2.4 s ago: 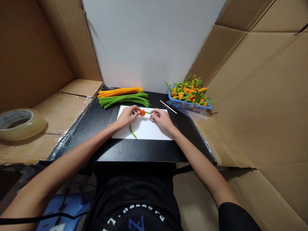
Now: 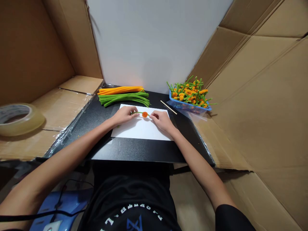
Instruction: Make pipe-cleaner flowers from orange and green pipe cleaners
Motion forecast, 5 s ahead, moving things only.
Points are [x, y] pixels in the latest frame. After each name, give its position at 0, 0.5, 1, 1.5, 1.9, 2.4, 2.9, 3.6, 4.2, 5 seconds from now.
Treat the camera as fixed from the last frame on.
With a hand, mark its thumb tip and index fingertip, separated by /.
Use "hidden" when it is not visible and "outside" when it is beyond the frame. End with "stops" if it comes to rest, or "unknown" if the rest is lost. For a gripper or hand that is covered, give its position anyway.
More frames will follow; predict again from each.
left hand: [141, 114]/[139, 113] [145, 116]/[144, 115] [145, 116]/[145, 114] [144, 115]/[145, 113] [146, 115]/[146, 114] [145, 115]/[144, 118] [151, 121]/[146, 114] [141, 116]/[145, 116] [141, 118]/[142, 119] [139, 116]/[139, 117]
right hand: [150, 116]/[150, 119] [148, 116]/[146, 116] [147, 118]/[145, 118] [146, 119]/[143, 120] [147, 114]/[147, 113] [148, 113]/[147, 112] [148, 111]/[148, 111] [148, 110]/[147, 110] [148, 118]/[147, 118] [146, 117]/[146, 116]

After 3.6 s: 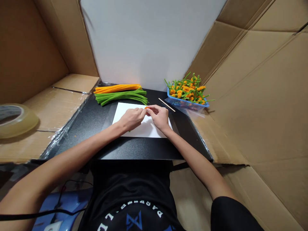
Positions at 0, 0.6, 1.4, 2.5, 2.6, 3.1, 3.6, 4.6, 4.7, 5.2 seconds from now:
left hand: [139, 114]/[142, 115] [139, 116]/[140, 117] [137, 115]/[137, 115] [134, 114]/[136, 116] [132, 114]/[136, 117] [131, 109]/[132, 112] [139, 104]/[137, 98] [149, 116]/[145, 112] [149, 116]/[145, 111] [148, 114]/[145, 110]
right hand: [146, 108]/[145, 108] [146, 116]/[145, 116] [144, 116]/[143, 115] [146, 114]/[144, 116] [146, 114]/[144, 115] [152, 112]/[150, 113] [151, 107]/[153, 109] [148, 107]/[151, 102] [148, 107]/[151, 101] [148, 106]/[146, 102]

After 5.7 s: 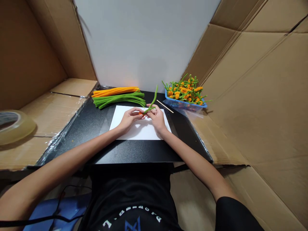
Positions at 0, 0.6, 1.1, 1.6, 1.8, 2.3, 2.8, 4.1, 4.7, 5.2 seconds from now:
right hand: [146, 110]/[146, 105] [145, 113]/[144, 107] [144, 113]/[139, 112] [142, 115]/[141, 115] [142, 116]/[140, 116] [143, 115]/[142, 116] [142, 114]/[143, 116] [144, 114]/[144, 114] [144, 114]/[144, 112] [145, 115]/[144, 116]

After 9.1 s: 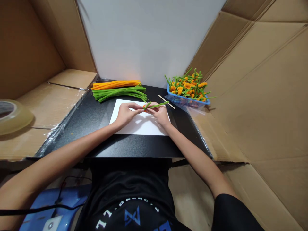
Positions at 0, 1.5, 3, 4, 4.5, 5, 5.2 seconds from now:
right hand: [145, 109]/[146, 108] [146, 108]/[143, 107] [145, 109]/[145, 110] [146, 107]/[150, 101] stops

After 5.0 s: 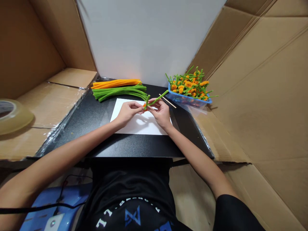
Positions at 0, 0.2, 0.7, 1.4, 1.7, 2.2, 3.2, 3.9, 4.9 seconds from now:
left hand: [148, 108]/[144, 109] [147, 108]/[143, 109] [148, 110]/[143, 108] [148, 110]/[144, 109] [148, 111]/[143, 108] [148, 111]/[146, 107] [145, 109]/[140, 104] [145, 108]/[142, 103] [148, 109]/[141, 108]
right hand: [147, 106]/[149, 102] [147, 106]/[149, 101] [148, 103]/[147, 103] [146, 106]/[143, 104] [145, 106]/[145, 102] [147, 107]/[145, 103] [145, 109]/[141, 106] [147, 108]/[143, 108] [146, 109]/[145, 110]

